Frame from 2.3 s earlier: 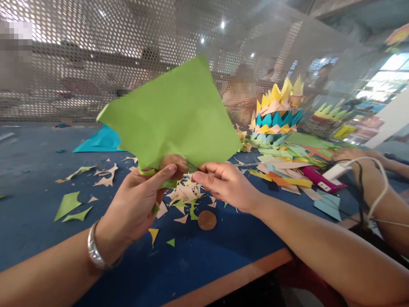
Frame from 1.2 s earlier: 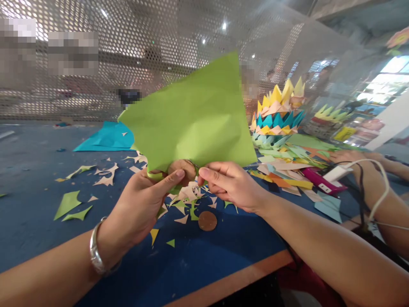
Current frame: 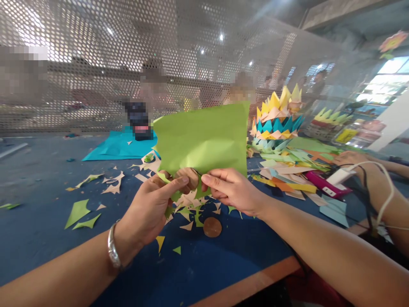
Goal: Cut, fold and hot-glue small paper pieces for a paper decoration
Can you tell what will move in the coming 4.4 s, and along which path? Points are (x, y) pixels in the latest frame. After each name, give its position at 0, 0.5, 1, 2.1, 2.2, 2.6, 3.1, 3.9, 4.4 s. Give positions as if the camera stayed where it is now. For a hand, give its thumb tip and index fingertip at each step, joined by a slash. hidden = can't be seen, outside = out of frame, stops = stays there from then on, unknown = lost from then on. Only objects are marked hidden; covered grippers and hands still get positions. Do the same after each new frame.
large green paper sheet: (202, 142) (204, 146) (207, 145) (215, 151) (216, 152) (217, 163) (211, 182) (214, 166) (209, 162)
larger cardboard disc: (186, 179) (185, 180) (185, 179) (187, 181) (187, 181) (187, 182) (189, 183) (189, 184) (193, 185)
small red-handled scissors: (201, 176) (200, 175) (201, 175) (202, 177) (202, 177) (204, 176) (207, 177) (210, 174) (209, 171)
left hand: (192, 176)/(188, 192) (191, 175)/(189, 192) (192, 176)/(190, 189) (195, 180)/(181, 160) (194, 181)/(181, 161) (195, 183)/(179, 163) (197, 185)/(182, 167) (196, 182)/(183, 166) (201, 184)/(190, 177)
right hand: (199, 176)/(206, 192) (198, 177)/(206, 193) (199, 176)/(207, 192) (200, 178)/(210, 193) (201, 178)/(210, 193) (203, 180)/(211, 193) (204, 181)/(210, 193) (202, 185)/(211, 187) (197, 182)/(205, 183)

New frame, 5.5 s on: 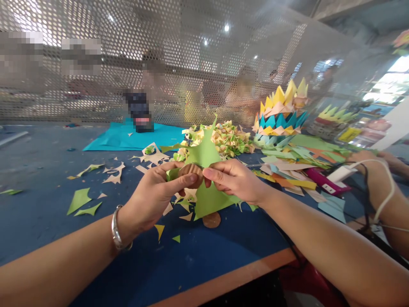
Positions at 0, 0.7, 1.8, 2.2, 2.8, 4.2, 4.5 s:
large green paper sheet: (208, 166) (210, 175) (208, 179) stops
left hand: (200, 176)/(196, 175) (200, 179)/(200, 180) (201, 183)/(200, 178) (201, 181)/(197, 181) (201, 180)/(202, 179) (204, 186)/(207, 182) (203, 185)/(205, 184)
right hand: (202, 171)/(210, 189) (203, 174)/(214, 191) (202, 177)/(216, 190) (202, 177)/(219, 188) stops

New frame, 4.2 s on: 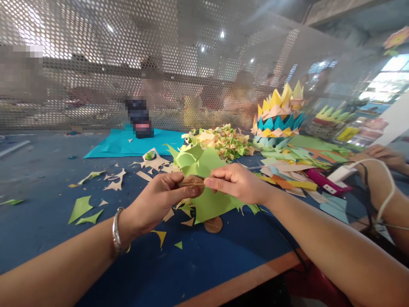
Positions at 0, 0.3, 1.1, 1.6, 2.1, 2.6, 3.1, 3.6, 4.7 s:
larger cardboard disc: (192, 185) (192, 185) (192, 185) (191, 186) (191, 187) (191, 189) (190, 192) (189, 195) (188, 191)
small red-handled scissors: (205, 179) (205, 179) (205, 179) (204, 180) (204, 179) (205, 181) (206, 184) (211, 187) (208, 176)
left hand: (205, 191)/(208, 187) (204, 190)/(206, 189) (204, 191)/(206, 188) (203, 191)/(204, 191) (203, 194)/(205, 193) (203, 197)/(204, 199) (198, 200)/(193, 208) (195, 203)/(191, 209) (196, 200)/(188, 197)
right hand: (202, 184)/(222, 193) (201, 183)/(221, 193) (201, 184)/(221, 194) (201, 185)/(223, 193) (201, 187)/(227, 190) (202, 188)/(229, 191) (205, 191)/(224, 196) (206, 193)/(221, 198) (200, 189)/(216, 190)

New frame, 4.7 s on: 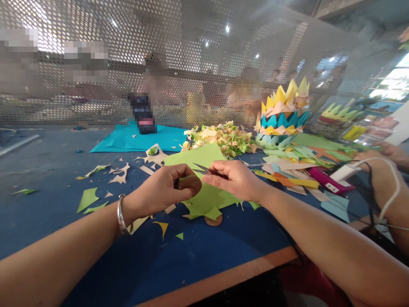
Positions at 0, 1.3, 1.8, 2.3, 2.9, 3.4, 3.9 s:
larger cardboard disc: (189, 184) (193, 182) (194, 183) (194, 184) (192, 189) (185, 196) (185, 196)
small red-handled scissors: (208, 171) (206, 174) (205, 176) (203, 176) (211, 162) (215, 159) (221, 156)
left hand: (197, 193)/(189, 190) (203, 186)/(203, 194) (203, 188)/(205, 195) (203, 187)/(204, 194) (200, 190)/(195, 193) (181, 172)/(170, 186) (171, 156)/(167, 162)
right hand: (200, 183)/(217, 185) (200, 183)/(216, 189) (200, 186)/(218, 192) (199, 183)/(219, 191) (204, 167)/(222, 177) (208, 162)/(224, 173) (212, 160)/(229, 169)

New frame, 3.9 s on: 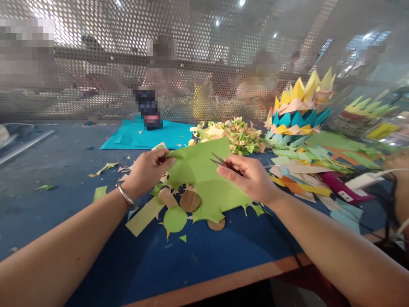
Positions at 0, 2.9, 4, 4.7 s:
large green paper sheet: (204, 175) (209, 184) hidden (123, 174)
small red-handled scissors: (226, 165) (236, 151) (237, 167) (240, 162)
left hand: (176, 159)/(171, 164) (191, 248)/(205, 164) unknown
right hand: (216, 170)/(235, 178) (223, 155)/(227, 161) (233, 174)/(244, 175) (236, 172)/(247, 170)

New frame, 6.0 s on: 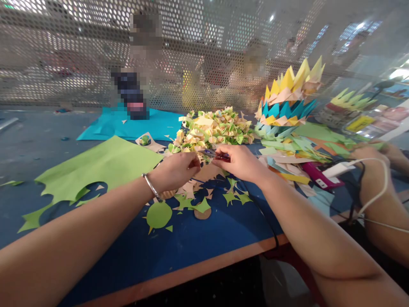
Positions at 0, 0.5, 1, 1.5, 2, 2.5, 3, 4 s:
smaller cardboard disc: (203, 212) (203, 212) (203, 212) (203, 212) (203, 212) (203, 212) (201, 213) (198, 163)
small red-handled scissors: (219, 155) (223, 148) (228, 144) (206, 200) (204, 194) (210, 173) (206, 202) (215, 159)
pale pink paper strip: (208, 172) (204, 158) (207, 152) (168, 133) (175, 137) (172, 136) (179, 143) (193, 150)
left hand: (196, 169)/(196, 172) (193, 164)/(191, 164) (198, 165)/(193, 158) (172, 143)/(165, 147) (178, 147)/(168, 150) (177, 147)/(165, 149) (181, 154)/(172, 152) (196, 163)/(199, 163)
right hand: (213, 162)/(219, 163) (211, 155)/(214, 149) (213, 149)/(217, 148) (199, 217)/(207, 207) (202, 207)/(204, 200) (205, 183)/(208, 181) (202, 222)/(200, 206) (201, 164)/(205, 165)

